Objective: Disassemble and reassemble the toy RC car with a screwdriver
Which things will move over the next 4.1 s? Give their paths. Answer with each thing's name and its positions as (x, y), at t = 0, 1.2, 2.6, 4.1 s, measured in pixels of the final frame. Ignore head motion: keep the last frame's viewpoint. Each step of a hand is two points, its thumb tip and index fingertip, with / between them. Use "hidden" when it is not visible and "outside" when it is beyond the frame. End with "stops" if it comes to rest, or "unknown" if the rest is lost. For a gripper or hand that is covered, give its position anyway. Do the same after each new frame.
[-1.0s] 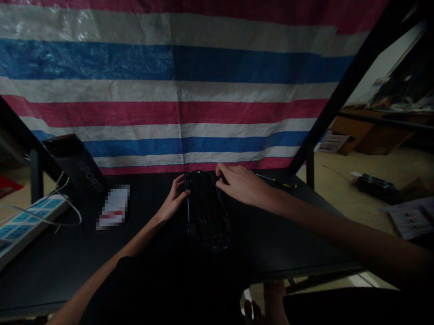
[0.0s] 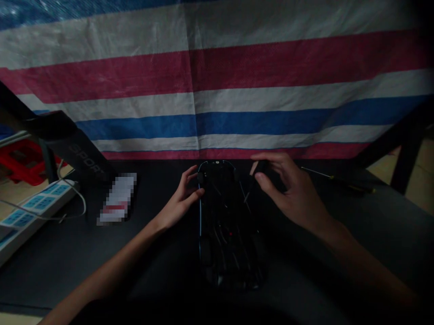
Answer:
black-handled screwdriver: (258, 176) (268, 188) (277, 184) (275, 176)
left hand: (204, 189)/(199, 166) (204, 188)/(199, 166) (205, 185)/(200, 166) (255, 212)/(253, 195)
right hand: (258, 177)/(253, 162) (253, 183)/(249, 175) (270, 177)/(261, 173) (263, 171)/(256, 168)

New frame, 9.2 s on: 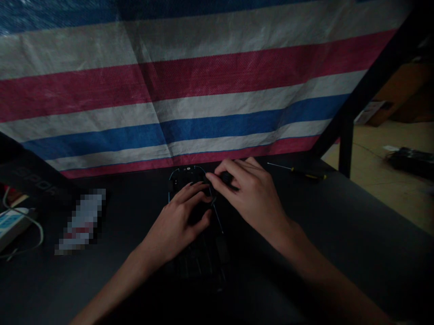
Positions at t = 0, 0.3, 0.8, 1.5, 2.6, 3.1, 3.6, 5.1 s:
black-handled screwdriver: (224, 180) (224, 179) (225, 180) (222, 182) (218, 181) (219, 180) (220, 180) (240, 173)
right hand: (211, 179)/(211, 179) (213, 178)/(209, 179) (217, 179)/(212, 177) (214, 182)/(212, 181) (211, 185)/(210, 185) (215, 184)/(208, 180) (216, 185)/(209, 181) (237, 163)/(233, 155)

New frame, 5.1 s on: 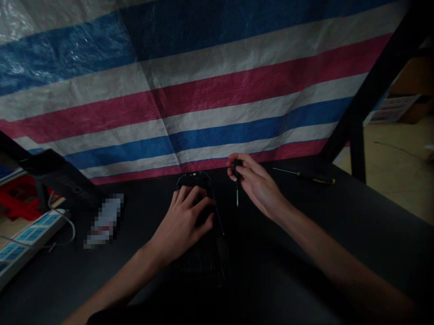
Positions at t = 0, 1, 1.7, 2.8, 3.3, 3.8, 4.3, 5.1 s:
black-handled screwdriver: (237, 178) (226, 202) (226, 203) (233, 198) (240, 190) (249, 181) (228, 183) (166, 189)
left hand: (212, 215)/(216, 207) (216, 214)/(215, 210) (216, 207)/(213, 211) (222, 204)/(221, 206) (222, 197)/(220, 202) (218, 186)/(221, 186) (182, 201)/(180, 182) (180, 207)/(176, 184)
right hand: (234, 169)/(230, 162) (222, 193)/(212, 189) (222, 195)/(213, 191) (228, 187)/(220, 181) (235, 178)/(229, 172) (242, 170)/(239, 164) (228, 169)/(228, 167) (159, 197)/(156, 194)

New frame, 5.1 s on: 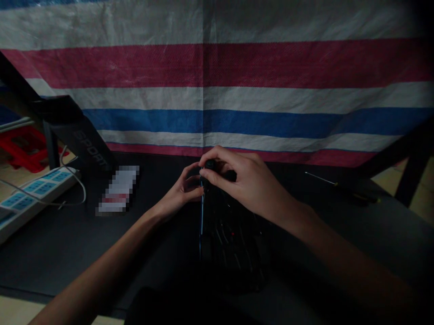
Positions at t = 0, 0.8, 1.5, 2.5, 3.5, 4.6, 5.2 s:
black-handled screwdriver: (210, 167) (212, 172) (209, 177) (208, 173) (206, 174) (211, 184) (216, 178)
left hand: (208, 190)/(202, 165) (206, 189)/(203, 170) (207, 193)/(206, 173) (209, 190)/(205, 170) (204, 188)/(202, 166) (202, 185)/(201, 170) (205, 188)/(201, 170)
right hand: (201, 174)/(198, 171) (202, 178)/(200, 174) (199, 182)/(197, 181) (204, 176)/(200, 178) (201, 180)/(196, 170) (205, 191)/(202, 184) (215, 185)/(204, 179)

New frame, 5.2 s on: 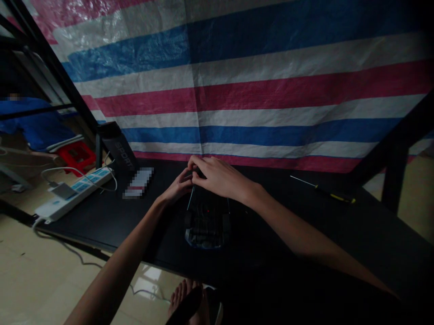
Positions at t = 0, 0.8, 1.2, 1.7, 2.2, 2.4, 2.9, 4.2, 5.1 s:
black-handled screwdriver: (197, 172) (194, 175) (192, 170) (186, 174) (192, 172) stops
right hand: (195, 175)/(190, 172) (192, 182)/(187, 176) (188, 177)/(188, 175) (186, 177)/(185, 177) (186, 174)/(187, 175) (188, 176)/(188, 176) (186, 173)/(187, 172) (183, 174)/(185, 172) (187, 174)/(187, 172)

